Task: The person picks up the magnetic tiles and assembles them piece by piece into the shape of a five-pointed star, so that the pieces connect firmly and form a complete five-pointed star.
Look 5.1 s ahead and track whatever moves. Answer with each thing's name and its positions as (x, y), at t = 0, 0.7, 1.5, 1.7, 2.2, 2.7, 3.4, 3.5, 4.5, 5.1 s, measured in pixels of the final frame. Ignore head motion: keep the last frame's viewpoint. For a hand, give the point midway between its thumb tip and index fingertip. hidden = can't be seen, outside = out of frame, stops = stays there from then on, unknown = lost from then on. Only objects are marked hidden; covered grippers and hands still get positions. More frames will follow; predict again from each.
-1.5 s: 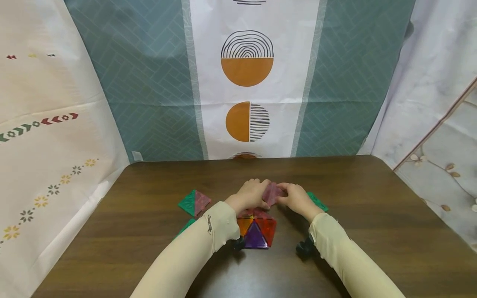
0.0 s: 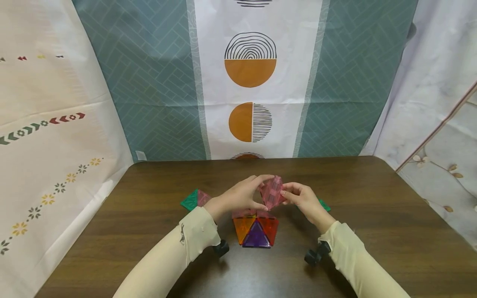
pink triangular magnetic tile: (268, 192) (268, 204) (266, 206) (265, 207) (264, 209) (263, 210) (266, 200) (268, 195) stops
pink triangular magnetic tile: (276, 191) (276, 201) (273, 207) (272, 209) (271, 210) (269, 209) (272, 198) stops
left hand: (269, 193) (266, 202) (266, 203) (267, 201) (262, 195) (259, 218) (261, 201) (262, 196) stops
right hand: (279, 191) (277, 205) (277, 206) (275, 206) (260, 210) (259, 210) (264, 198) (264, 196) (260, 201) (266, 197)

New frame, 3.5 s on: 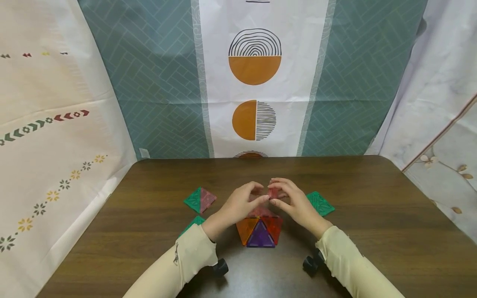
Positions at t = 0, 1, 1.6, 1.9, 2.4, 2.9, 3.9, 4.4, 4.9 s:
pink triangular magnetic tile: (271, 195) (266, 193) (268, 192) (263, 181) (269, 186) (269, 194) (269, 199) stops
pink triangular magnetic tile: (276, 193) (271, 197) (274, 196) (280, 191) (282, 199) (278, 207) stops
left hand: (265, 195) (264, 192) (266, 191) (263, 185) (269, 190) (269, 197) (268, 200) stops
right hand: (267, 195) (263, 200) (269, 197) (274, 193) (274, 204) (272, 208) stops

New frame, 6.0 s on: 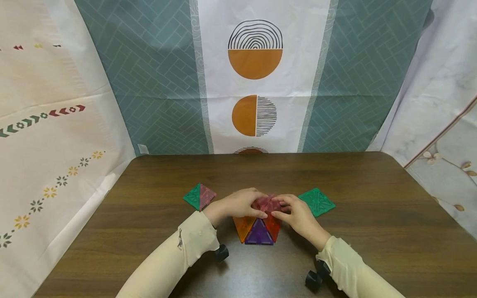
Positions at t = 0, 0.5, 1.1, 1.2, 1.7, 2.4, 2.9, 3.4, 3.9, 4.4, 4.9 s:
left hand: (266, 208) (266, 206) (267, 205) (267, 205) (267, 206) (271, 188) (293, 194) (315, 204) (314, 204) (319, 203) (311, 196)
right hand: (270, 208) (269, 207) (269, 206) (269, 206) (269, 205) (279, 193) (302, 186) (320, 193) (322, 200) (323, 198) (318, 190)

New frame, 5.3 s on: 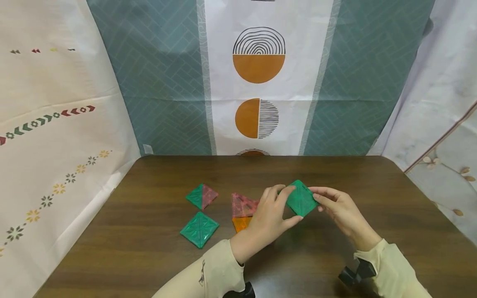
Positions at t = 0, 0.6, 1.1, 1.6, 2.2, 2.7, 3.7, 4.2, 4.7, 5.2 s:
pair of green triangular magnetic tiles: (300, 199) (291, 210) (277, 229) (278, 231) (283, 233) (283, 232) stops
left hand: (297, 204) (291, 215) (281, 231) (278, 235) (276, 239) (276, 248) (276, 243) (278, 239) stops
right hand: (309, 194) (296, 201) (278, 216) stops

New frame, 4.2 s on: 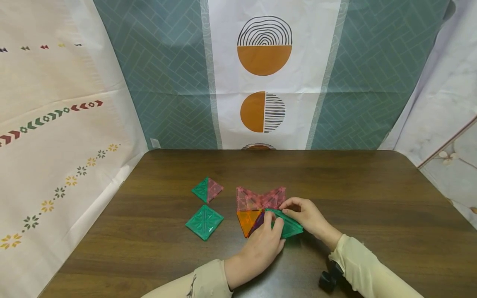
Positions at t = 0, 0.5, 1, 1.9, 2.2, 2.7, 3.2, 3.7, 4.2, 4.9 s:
pair of green triangular magnetic tiles: (285, 224) (285, 224) (285, 225) (267, 230) stops
pair of green triangular magnetic tiles: (205, 222) (205, 222) (205, 222) (205, 222) (205, 222) (199, 226) (198, 226) (199, 222) (201, 218) (216, 219)
left hand: (281, 234) (282, 234) (281, 233) (229, 227) (212, 226) (201, 225) (201, 228) (202, 226) (202, 224) (216, 229)
right hand: (280, 210) (280, 211) (282, 211) (276, 202) (249, 208) (221, 216) (212, 219) (211, 218) (217, 210) (235, 211)

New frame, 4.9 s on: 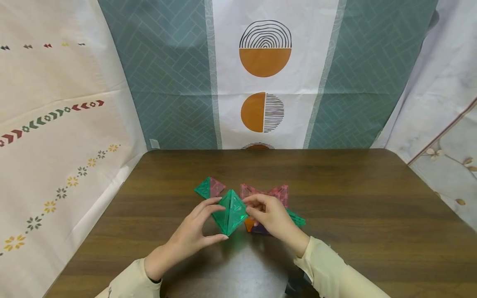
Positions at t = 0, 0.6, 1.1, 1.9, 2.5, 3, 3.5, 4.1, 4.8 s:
pair of green triangular magnetic tiles: (230, 212) (244, 218) (256, 225) (262, 228) (265, 227) stops
left hand: (223, 225) (238, 231) (251, 235) (258, 234) (260, 233) (262, 235) (250, 219) (219, 192) (208, 191)
right hand: (242, 207) (256, 215) (267, 221) (272, 228) (273, 229) (273, 230) (270, 220) (250, 188) (224, 177)

